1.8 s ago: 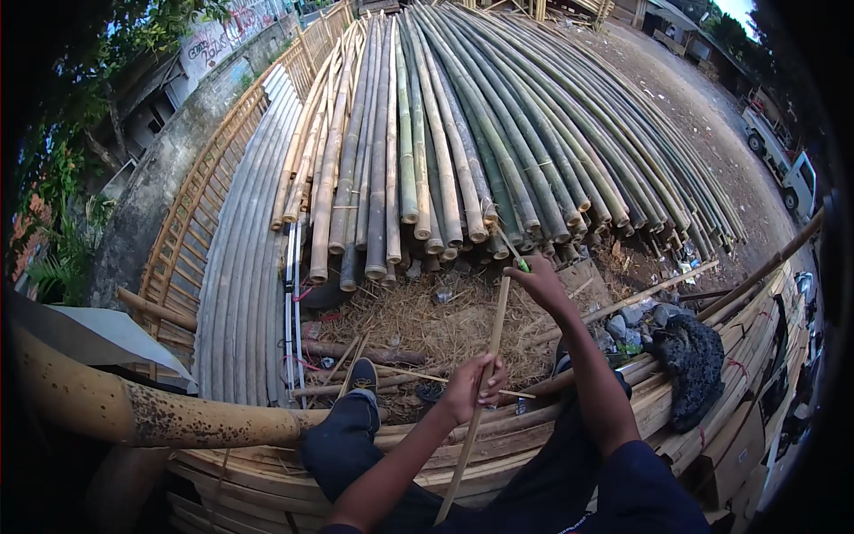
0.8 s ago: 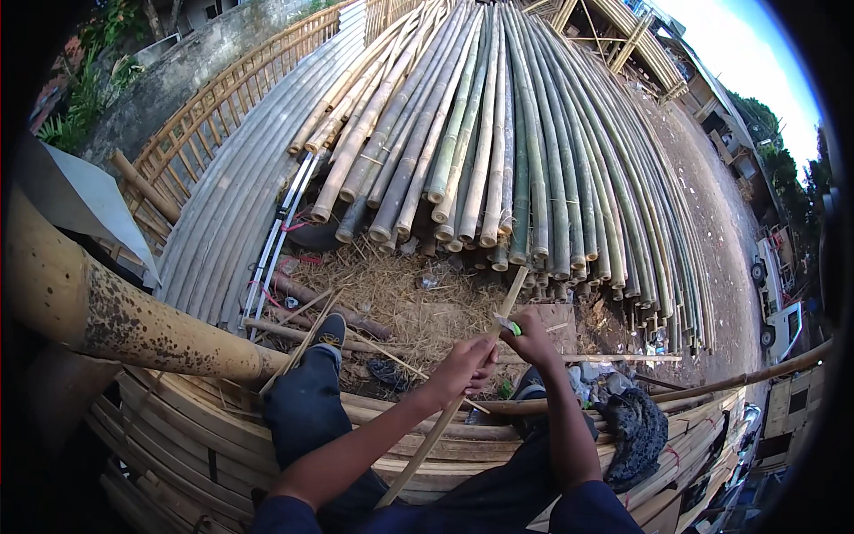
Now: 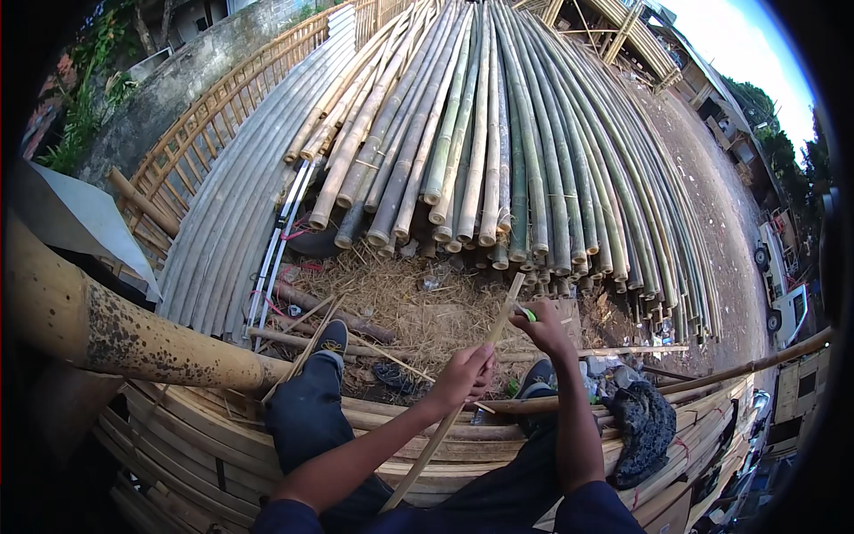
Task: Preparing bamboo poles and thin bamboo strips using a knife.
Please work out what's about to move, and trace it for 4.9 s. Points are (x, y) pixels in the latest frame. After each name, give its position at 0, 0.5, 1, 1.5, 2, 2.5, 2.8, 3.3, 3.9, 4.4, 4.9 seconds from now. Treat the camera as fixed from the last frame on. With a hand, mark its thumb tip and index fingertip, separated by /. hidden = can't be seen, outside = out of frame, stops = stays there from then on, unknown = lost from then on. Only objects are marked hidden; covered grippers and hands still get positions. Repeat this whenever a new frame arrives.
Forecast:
green-handled knife: (524, 312) (492, 324) (486, 324) (560, 283) (493, 326) (593, 275) (501, 308) (513, 299) (515, 315) (516, 291) (541, 280)
thin bamboo strip: (463, 394) (458, 393) (455, 391) (490, 428) (463, 395) (480, 425) (455, 393) (451, 394) (457, 395) (466, 401) (470, 407)
left hand: (488, 341)/(485, 364) (484, 342)/(479, 364) (476, 339)/(475, 360) (515, 386)/(506, 405) (478, 336)/(479, 363) (503, 376)/(495, 399) (478, 331)/(477, 357) (475, 338)/(472, 360) (477, 336)/(475, 362) (483, 338)/(480, 366) (492, 359)/(486, 384)
right hand: (514, 314)/(526, 319) (496, 321)/(503, 321) (488, 318)/(492, 319) (556, 288)/(556, 300) (490, 321)/(498, 320) (584, 275)/(582, 286) (497, 314)/(505, 316) (512, 306)/(523, 314) (512, 321)/(522, 321) (520, 297)/(524, 301) (540, 286)/(545, 295)

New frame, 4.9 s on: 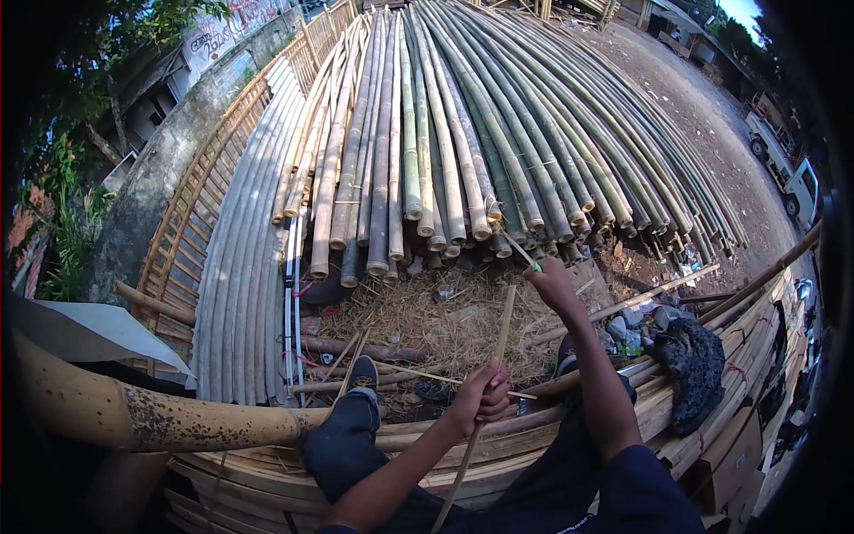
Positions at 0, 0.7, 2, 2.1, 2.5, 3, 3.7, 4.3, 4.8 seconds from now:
green-handled knife: (530, 262) (527, 274) (496, 327) (486, 314) (534, 258) (520, 274) (458, 324) (481, 311) (536, 256)
thin bamboo strip: (484, 407) (479, 398) (480, 398) (476, 393) (479, 397) (472, 391) (457, 387) (461, 390) (507, 414)
left hand: (494, 356)/(495, 381) (482, 346)/(493, 370) (479, 350)/(483, 380) (472, 348)/(478, 377) (482, 348)/(487, 375) (472, 336)/(482, 358) (464, 337)/(469, 349) (465, 334)/(475, 347) (509, 377)/(513, 391)
right hand: (529, 268)/(539, 275) (520, 279)/(532, 284) (507, 323)/(507, 320) (503, 310)/(506, 307) (520, 258)/(527, 277) (505, 267)/(504, 293) (478, 319)/(483, 319) (483, 318)/(492, 316) (534, 267)/(539, 274)

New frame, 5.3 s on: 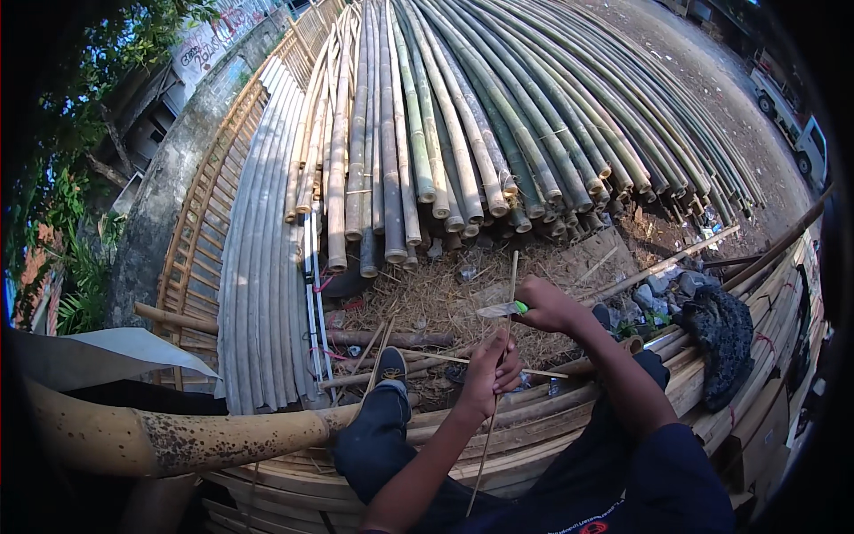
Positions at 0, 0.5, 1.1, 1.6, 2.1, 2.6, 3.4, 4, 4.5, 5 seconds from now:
green-handled knife: (508, 308) (552, 231) (520, 285) (536, 272) (522, 286) (551, 250) (586, 229) (533, 241) (543, 254) (685, 204)
thin bamboo strip: (500, 384) (516, 387) (500, 388) (500, 382) (502, 385) (496, 382) (505, 392) (516, 387) (499, 381) (610, 343)
left hand: (497, 327)/(511, 344) (520, 339)/(527, 360) (507, 331)/(509, 345) (498, 317)/(510, 331) (506, 324)/(510, 334) (499, 318)/(506, 328) (510, 340)/(518, 352) (517, 338)/(529, 355) (500, 332)/(518, 329) (547, 438)/(549, 440)
right hand: (512, 314)/(522, 306) (557, 243)/(561, 249) (511, 300)/(522, 293) (523, 273)/(542, 276) (522, 287)/(523, 284) (532, 254)/(547, 264) (572, 225)/(582, 244) (539, 251)/(541, 256) (525, 253)/(519, 268) (668, 194)/(655, 196)

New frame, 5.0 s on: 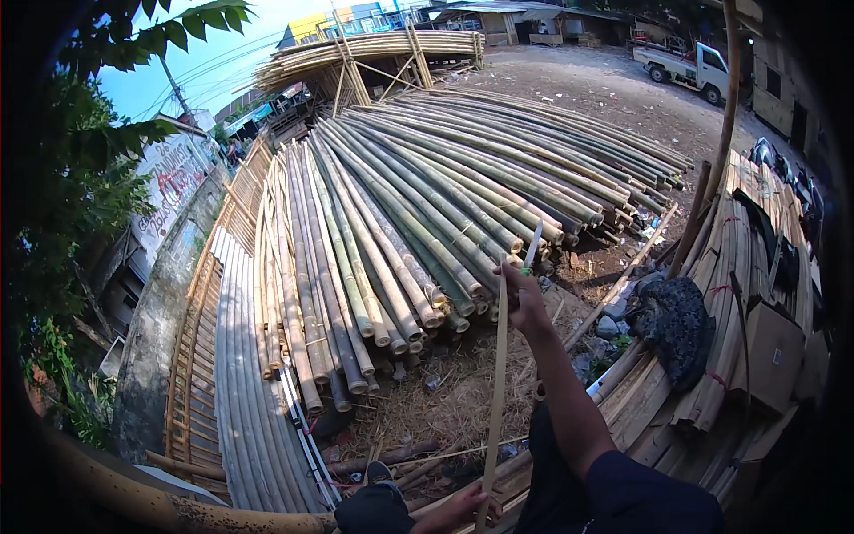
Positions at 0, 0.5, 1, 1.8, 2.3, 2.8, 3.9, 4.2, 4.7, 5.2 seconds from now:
green-handled knife: (530, 258) (614, 272) (566, 267) (437, 369) (401, 374) (419, 360) (404, 405) (403, 404) (402, 406) (400, 412)
thin bamboo strip: (498, 398) (540, 363) (453, 306) (465, 418) (434, 415) (419, 418) (401, 407) stops
left hand: (483, 486)/(493, 489) (461, 448)/(459, 437) (465, 373)/(463, 368) (433, 420)/(425, 406) (405, 399)/(398, 386) (391, 405)/(388, 403) (392, 402)/(390, 400) (391, 400)/(391, 400) (388, 402)/(386, 403) (386, 407)/(385, 407)
right hand: (508, 260)/(498, 268) (609, 255)/(598, 259) (554, 260)/(547, 267) (430, 381)/(431, 376) (403, 386)/(407, 377) (435, 368)/(437, 364) (411, 410)/(419, 411) (416, 412)/(420, 412) (418, 417)/(420, 412) (413, 421)/(415, 416)

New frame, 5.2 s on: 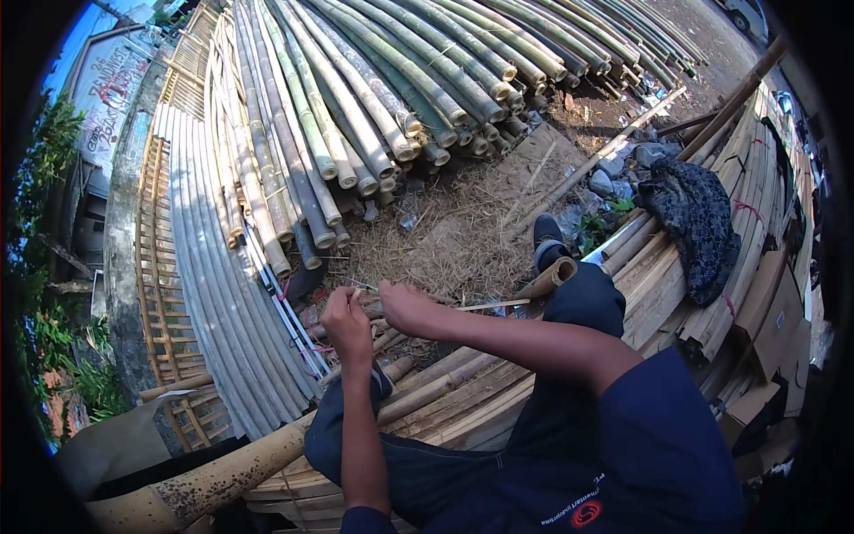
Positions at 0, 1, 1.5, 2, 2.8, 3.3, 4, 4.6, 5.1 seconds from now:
green-handled knife: (372, 288) (367, 283) (368, 289) (366, 287) (381, 287) (394, 280) (390, 287) (391, 283) (385, 263)
thin bamboo strip: (371, 296) (431, 288) (423, 289) (424, 288) (372, 293) (386, 311) (376, 300) (380, 290) (381, 294)
right hand: (390, 300)/(392, 291) (388, 297)/(391, 290) (389, 299)/(391, 293) (387, 297)/(390, 288) (401, 301)/(403, 297) (401, 293)/(403, 294) (405, 292)/(407, 289) (406, 293)/(408, 286) (397, 277)/(401, 271)

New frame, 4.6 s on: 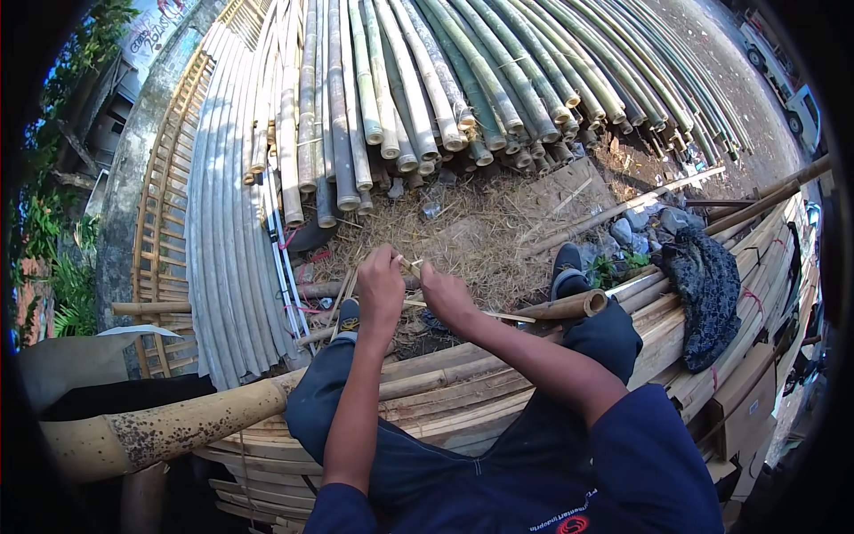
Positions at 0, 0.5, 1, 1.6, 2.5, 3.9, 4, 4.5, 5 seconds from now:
green-handled knife: (415, 264) (418, 243) (416, 271) (419, 262) (426, 268) (406, 252) (405, 255) (425, 290) (414, 267)
thin bamboo strip: (411, 268) (410, 273) (410, 274) (416, 266) (424, 268) (449, 279) (447, 279) (427, 274) (406, 267)
right hand: (428, 279)/(432, 273) (426, 260)/(430, 256) (430, 287)/(432, 280) (438, 279)/(440, 271) (446, 281)/(447, 274) (416, 268)/(421, 271) (416, 271)/(422, 274) (426, 301)/(424, 305) (414, 272)/(418, 279)

